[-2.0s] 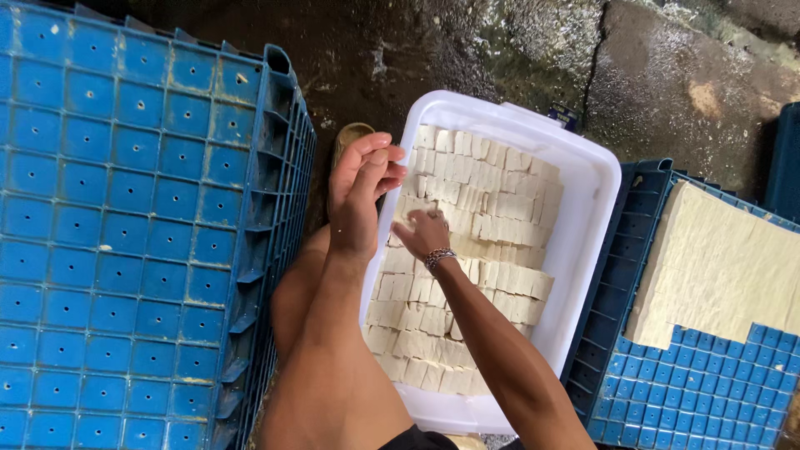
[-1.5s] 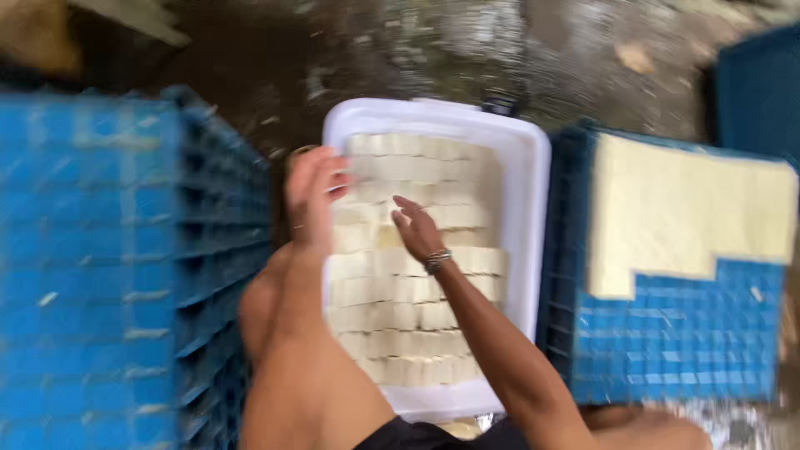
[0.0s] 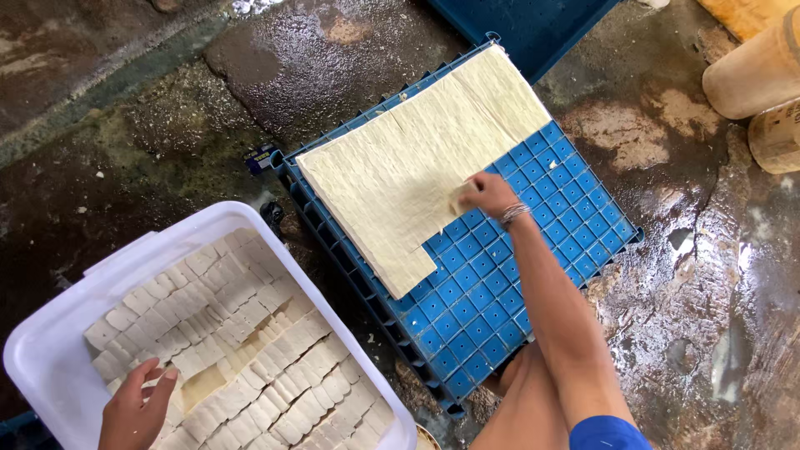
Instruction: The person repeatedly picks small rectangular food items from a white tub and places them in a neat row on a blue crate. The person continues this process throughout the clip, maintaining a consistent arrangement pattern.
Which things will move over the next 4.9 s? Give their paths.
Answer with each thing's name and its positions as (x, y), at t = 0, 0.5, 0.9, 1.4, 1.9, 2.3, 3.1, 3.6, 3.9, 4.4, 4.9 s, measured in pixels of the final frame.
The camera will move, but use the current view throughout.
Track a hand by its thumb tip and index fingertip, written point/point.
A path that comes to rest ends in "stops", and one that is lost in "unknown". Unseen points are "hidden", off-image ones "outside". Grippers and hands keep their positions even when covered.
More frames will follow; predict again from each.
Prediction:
stack of white tofu slices: (462, 198) (457, 199) (442, 215) (436, 218) (418, 231) (423, 227) (307, 264) (208, 350) (215, 358) hidden hidden
left hand: (173, 377)/(153, 364) (168, 377)/(150, 364) (165, 378)/(145, 364) (158, 376)/(139, 363) (152, 377)/(132, 362) (149, 372)/(129, 356) (171, 367)/(183, 371) (159, 358)/(179, 359) (171, 353)/(193, 364) (214, 347)/(209, 342) (199, 355)/(188, 354)
right hand: (464, 198)/(468, 188) (450, 204)/(467, 193) (442, 217)/(448, 202) (428, 229)/(439, 219) (415, 234)/(418, 224) (419, 228)/(419, 224) (310, 263)/(291, 242) (195, 370)/(221, 331) (206, 382)/(211, 353) (302, 336)/(299, 315) (410, 248)/(426, 248)

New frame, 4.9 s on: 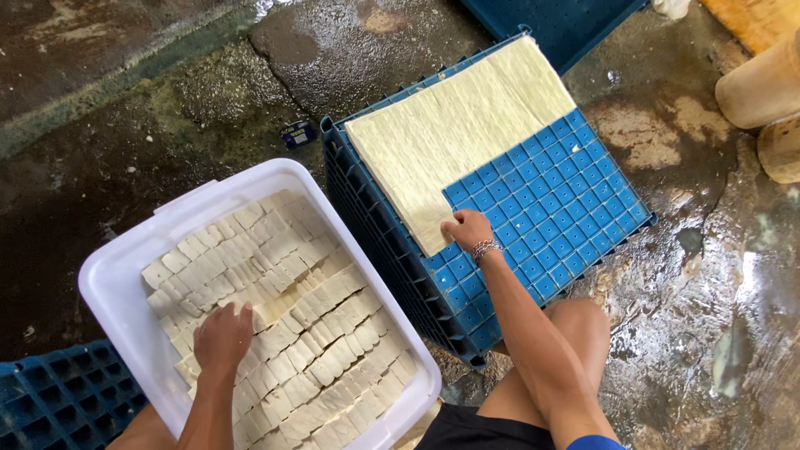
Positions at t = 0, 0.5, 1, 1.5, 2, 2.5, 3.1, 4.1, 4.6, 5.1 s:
stack of white tofu slices: (448, 230) (460, 219) (437, 206) (432, 227) (421, 240) (415, 219) (402, 219) (276, 291) (291, 290) hidden
left hand: (248, 307)/(235, 307) (240, 313)/(229, 336) (228, 305)/(212, 302) (229, 321)/(219, 311) (238, 315)/(226, 302) (241, 313)/(228, 300) (235, 300)/(222, 288) (232, 269)/(235, 268) (269, 270)/(278, 284) (297, 274)/(287, 287)
right hand: (445, 226)/(459, 228) (457, 219)/(461, 211) (432, 206)/(446, 213) (426, 231)/(432, 222) (413, 247)/(434, 223) (411, 225)/(413, 212) (394, 228)/(413, 194) (264, 300)/(287, 271) (286, 304)/(285, 281) (417, 261)/(412, 235)

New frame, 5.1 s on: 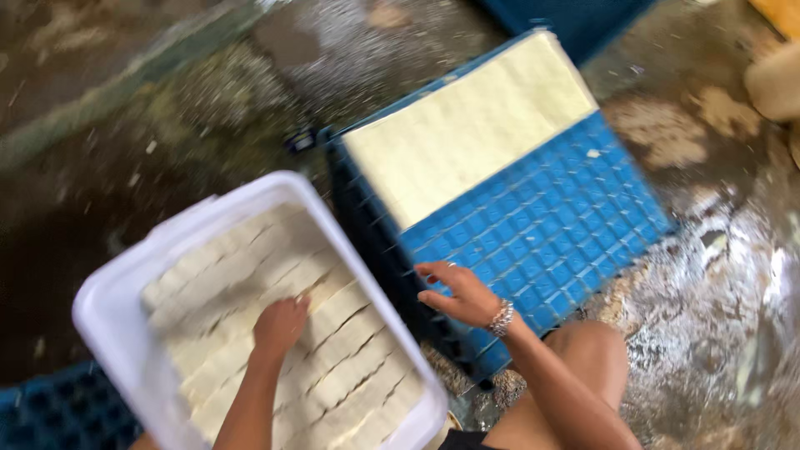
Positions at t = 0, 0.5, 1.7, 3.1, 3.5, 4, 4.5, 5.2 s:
stack of white tofu slices: hidden hidden (542, 141) (525, 148) (516, 151) (497, 162) (491, 169) (478, 173)
left hand: (304, 301)/(295, 313) (347, 262)/(306, 257) (358, 259)/(310, 258) (364, 256)/(312, 257) stops
right hand: (423, 297)/(417, 267) (563, 157)/(565, 145) (537, 143)/(553, 144) (518, 152)/(526, 143) (511, 152)/(512, 152) (491, 172)/(502, 146) (490, 172)/(487, 155) (466, 189)/(493, 154)

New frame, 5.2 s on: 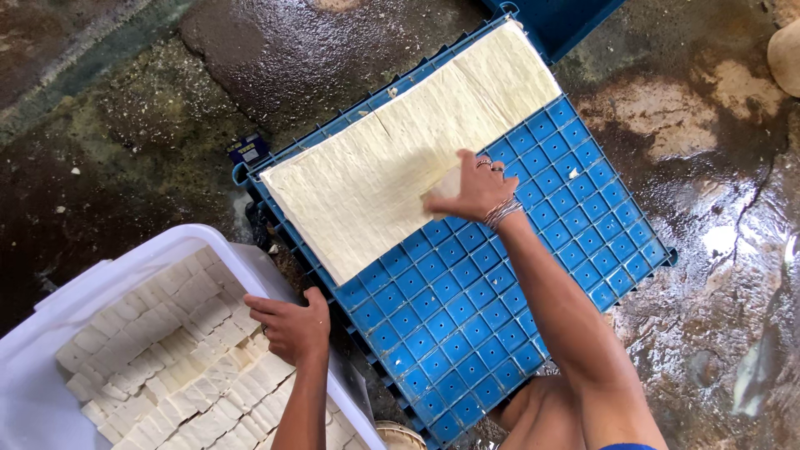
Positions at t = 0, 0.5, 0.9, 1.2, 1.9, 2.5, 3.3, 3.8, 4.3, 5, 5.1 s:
stack of white tofu slices: (445, 188) (488, 167) (289, 234) (205, 315) (256, 315) (252, 325) hidden hidden hidden hidden hidden
stack of white tofu slices: hidden hidden hidden hidden hidden hidden hidden (477, 168) (465, 170) (435, 189) (435, 191)
left hand: (309, 294)/(242, 300) (308, 283)/(241, 292) (265, 303)/(260, 287) (256, 380)/(245, 353) (244, 376)/(235, 368) (211, 360)/(205, 328) (262, 331)/(255, 313) (290, 326)/(285, 305) (301, 338)/(285, 333) (304, 340)/(290, 325) (305, 339)/(295, 323)
right hand: (429, 210)/(465, 161) (497, 151)/(481, 149) (322, 204)/(275, 194) (198, 314)/(197, 296) (245, 333)/(270, 293) (243, 341)/(262, 304) (406, 234)/(403, 217) (472, 173)/(480, 169) (456, 176)/(480, 174) (430, 198)/(449, 192) (424, 199)/(446, 181)

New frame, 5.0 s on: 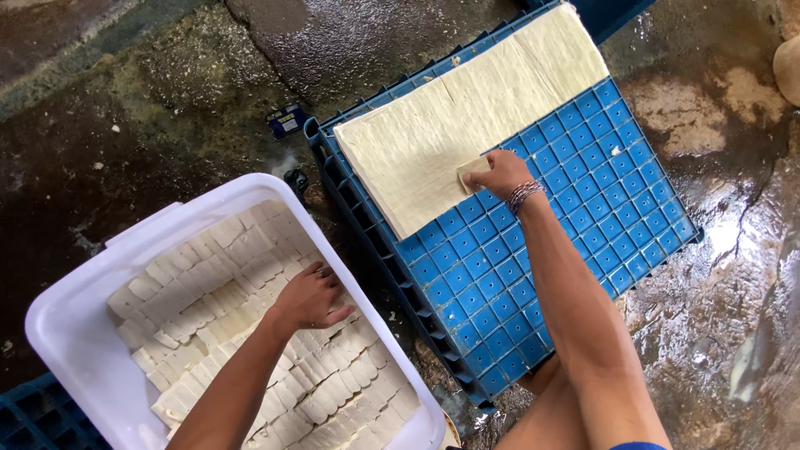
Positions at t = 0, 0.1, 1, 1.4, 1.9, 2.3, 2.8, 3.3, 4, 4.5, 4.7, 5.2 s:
stack of white tofu slices: (474, 172) (474, 174) (451, 189) (455, 183) (288, 259) hidden hidden hidden hidden hidden hidden hidden
stack of white tofu slices: hidden hidden hidden hidden hidden hidden hidden hidden hidden (598, 78) (586, 74) (572, 84)
left hand: (351, 306)/(333, 294) (352, 306)/(337, 293) (344, 310)/(320, 306) (341, 308)/(317, 301) (333, 309)/(317, 305) (328, 308)/(315, 306) (323, 313)/(308, 313) (307, 264)/(292, 241) (330, 276)/(328, 278) (351, 246)/(307, 247) (352, 249)/(308, 254) (361, 240)/(310, 244)
right hand: (470, 180)/(487, 176) (465, 181)/(485, 165) (445, 198)/(454, 191) (444, 193)/(452, 170) (282, 264)/(283, 249) (303, 266)/(302, 252) (293, 271)/(320, 267) (392, 250)/(382, 231) (571, 199)/(564, 192) (602, 85)/(613, 74) (588, 77)/(592, 80) (569, 87)/(581, 81)

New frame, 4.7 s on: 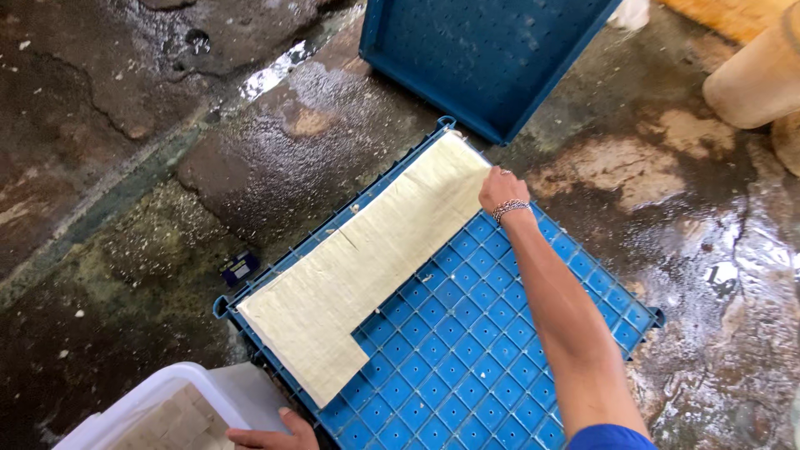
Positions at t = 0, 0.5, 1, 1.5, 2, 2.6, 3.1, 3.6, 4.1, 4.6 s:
stack of white tofu slices: (486, 177) (473, 193) (463, 202) (453, 211) (445, 216) (425, 234) (411, 246) (410, 247) (407, 244) (239, 340)
left hand: (286, 412)/(231, 438) (286, 408)/(223, 435) (288, 408)/(222, 435) (291, 406)/(222, 434) (291, 405)/(221, 433) (293, 404)/(223, 431) (292, 404)/(223, 431) (292, 404)/(221, 432) (295, 404)/(232, 429) (256, 418)/(221, 415)
right hand: (488, 181)/(496, 179) (470, 197)/(483, 186) (449, 207)/(473, 183) (442, 212)/(447, 210) (438, 229)/(443, 215) (420, 250)/(433, 212) (404, 260)/(404, 239) (404, 253)/(409, 246) (401, 252)/(410, 229) (248, 335)/(228, 311)

